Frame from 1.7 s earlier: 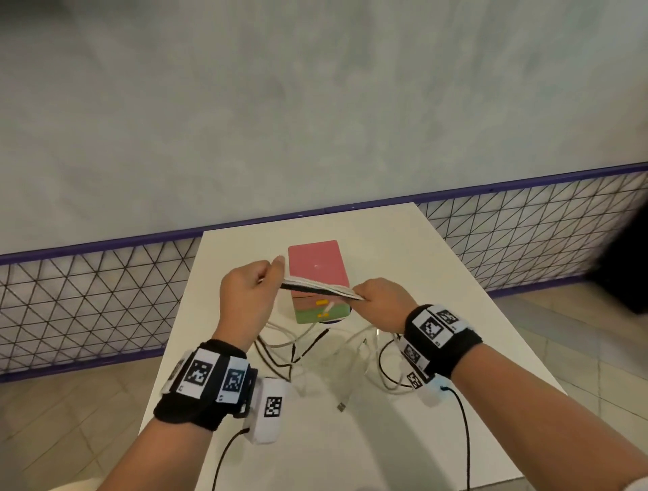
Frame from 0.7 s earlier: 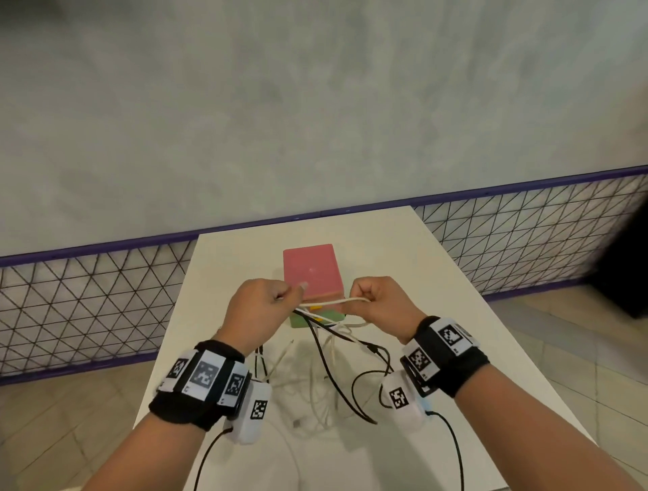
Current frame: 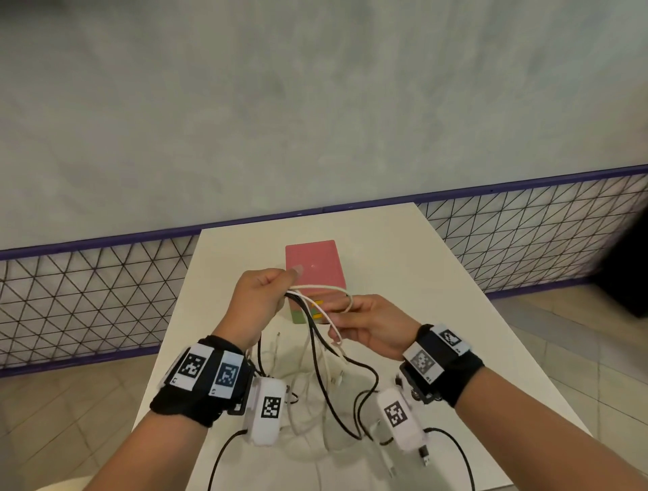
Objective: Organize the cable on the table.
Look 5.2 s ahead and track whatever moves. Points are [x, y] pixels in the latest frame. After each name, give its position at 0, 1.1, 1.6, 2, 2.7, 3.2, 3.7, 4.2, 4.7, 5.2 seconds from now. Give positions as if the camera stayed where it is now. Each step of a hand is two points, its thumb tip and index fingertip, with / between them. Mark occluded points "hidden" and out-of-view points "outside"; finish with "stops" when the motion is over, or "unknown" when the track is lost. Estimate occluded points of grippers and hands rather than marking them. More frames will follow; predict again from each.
bundle of black and white cables: [316, 322] [309, 317] [307, 314] [315, 303] [309, 309] [299, 340] [301, 331] [289, 345] [286, 330] [302, 292]
left hand: [297, 267]/[269, 298] [292, 262]/[287, 279] [279, 259]/[262, 292] [273, 269]/[255, 298] [282, 275]/[260, 310] [293, 298]/[260, 320] [279, 280]/[248, 305] [284, 287]/[254, 309] [257, 264]/[231, 295] [274, 241]/[249, 273]
right hand: [330, 322]/[315, 313] [328, 298]/[308, 304] [310, 330]/[323, 323] [348, 310]/[354, 295] [334, 301]/[329, 323] [296, 328]/[288, 330] [381, 362]/[383, 376] [303, 342]/[293, 332] [385, 350]/[388, 358] [307, 300]/[312, 325]

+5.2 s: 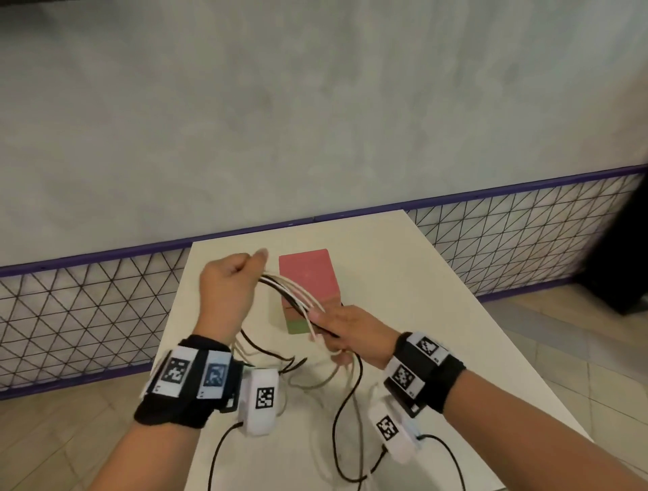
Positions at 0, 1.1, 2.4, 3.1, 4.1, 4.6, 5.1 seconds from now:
bundle of black and white cables: [299, 302] [309, 309] [308, 312] [297, 308] [299, 321] [301, 319] [295, 320]
left hand: [270, 252]/[246, 284] [252, 272]/[237, 296] [254, 279]/[245, 312] [239, 281]/[236, 316] [241, 287]/[239, 325] [238, 285]/[237, 322] [222, 284]/[221, 319]
right hand: [304, 309]/[310, 334] [349, 347]/[344, 331] [367, 306]/[394, 324] [382, 272]/[386, 310] [378, 268]/[370, 280] [414, 260]/[409, 305] [405, 316]/[417, 334]

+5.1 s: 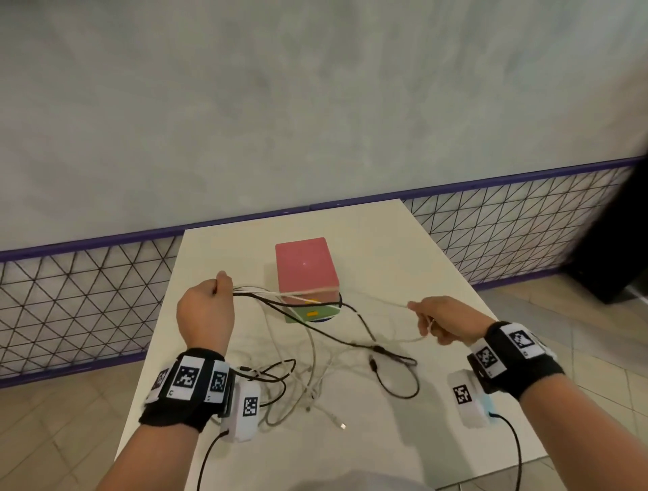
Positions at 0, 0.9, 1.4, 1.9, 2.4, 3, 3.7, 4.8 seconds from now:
bundle of black and white cables: [296, 309] [326, 330] [334, 312] [335, 306] [304, 264] [287, 268] [270, 271] [332, 245]
left hand: [219, 271]/[219, 307] [291, 276]/[284, 316] [302, 314]/[277, 359] [331, 271]/[342, 320] [275, 228]/[258, 268] [227, 223]/[223, 250] [199, 230]/[196, 248] [323, 271]/[304, 299]
right hand: [406, 304]/[419, 322] [332, 324]/[324, 284] [358, 271]/[397, 289] [330, 281]/[346, 308] [369, 305]/[396, 328] [382, 343]/[400, 354] [433, 375]/[425, 369] [368, 231]/[371, 214]

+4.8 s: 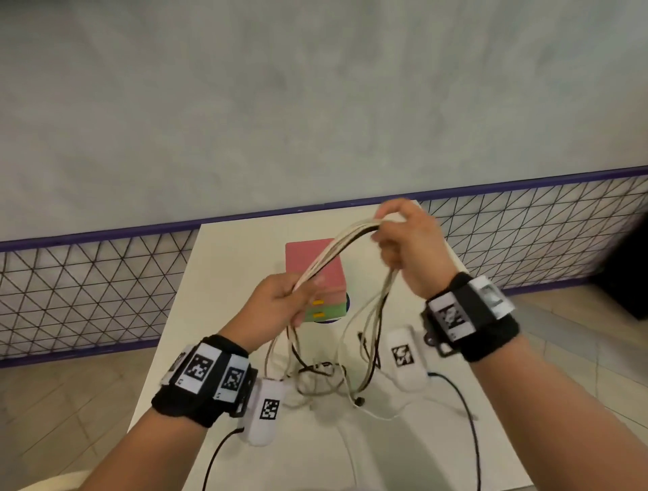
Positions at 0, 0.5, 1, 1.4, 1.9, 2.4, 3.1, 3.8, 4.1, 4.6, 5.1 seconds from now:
bundle of black and white cables: [334, 251] [346, 264] [327, 260] [367, 242] [358, 261] [381, 305] [334, 343] [327, 328] [330, 321] [314, 319] [309, 316]
left hand: [323, 278]/[304, 304] [303, 234]/[280, 270] [333, 271]/[326, 263] [323, 310]/[304, 344] [283, 311]/[265, 333] [307, 311]/[305, 327] [334, 344]/[333, 338] [324, 266]/[317, 280] [305, 262]/[306, 268] [269, 241]/[267, 268] [302, 265]/[334, 297]
right hand: [371, 238]/[374, 222] [398, 318]/[391, 271] [323, 228]/[350, 231] [417, 167]/[450, 177] [421, 242]/[426, 260] [318, 335]/[294, 293] [315, 310]/[326, 319] [292, 357]/[307, 366] [310, 354]/[334, 347] [315, 366]/[335, 385] [311, 316]/[315, 308]

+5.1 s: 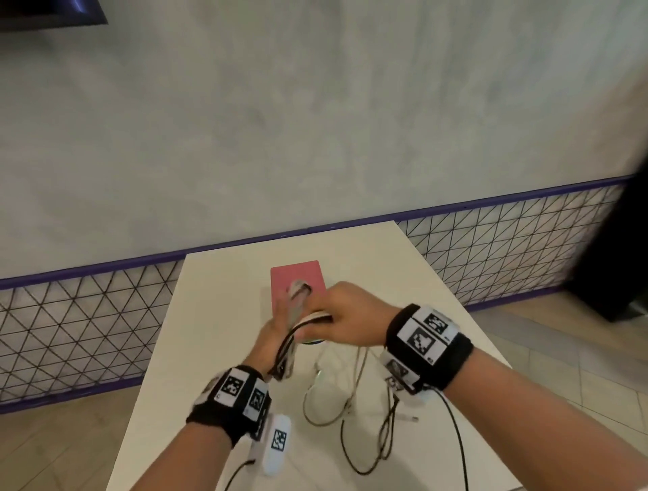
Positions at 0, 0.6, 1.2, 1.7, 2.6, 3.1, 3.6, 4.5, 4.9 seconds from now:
bundle of black and white cables: [294, 334] [290, 364] [265, 347] [251, 342] [280, 341] [297, 336] [304, 305] [219, 301] [306, 356]
left hand: [285, 286]/[318, 315] [288, 320]/[301, 376] [226, 287]/[253, 313] [223, 265]/[241, 292] [306, 336]/[294, 356] [332, 326]/[326, 335] [335, 318]/[334, 313] [231, 289]/[236, 297] [305, 359]/[308, 383]
right hand: [295, 333]/[299, 326] [311, 336]/[334, 333] [295, 356]/[299, 350] [288, 381]/[314, 387] [285, 310]/[307, 332] [278, 289]/[289, 289] [289, 263]/[303, 258] [307, 349]/[313, 365] [295, 327]/[302, 317]

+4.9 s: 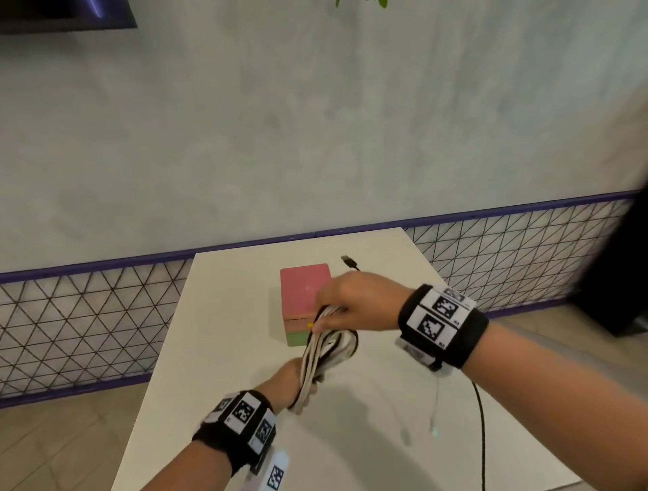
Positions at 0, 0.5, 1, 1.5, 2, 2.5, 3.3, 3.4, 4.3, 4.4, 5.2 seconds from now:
bundle of black and white cables: [319, 354] [323, 345] [332, 341] [326, 343] [293, 301] [279, 306] [314, 322] [306, 316] [321, 318] [320, 317] [317, 323]
left hand: [315, 359]/[319, 382] [334, 344]/[332, 370] [345, 327]/[352, 359] [356, 350]/[354, 329] [316, 291]/[320, 303] [294, 304]/[292, 300] [336, 333]/[327, 338] [332, 313]/[324, 326] [341, 314]/[344, 317] [346, 313]/[343, 314] [313, 256]/[318, 280]
right hand: [312, 325]/[318, 315] [332, 275]/[344, 318] [312, 278]/[324, 297] [319, 287]/[317, 285] [315, 322]/[300, 340] [309, 338]/[307, 346] [320, 265]/[320, 268] [334, 270]/[329, 283] [308, 359]/[298, 348] [313, 358]/[307, 353] [303, 360]/[303, 333]

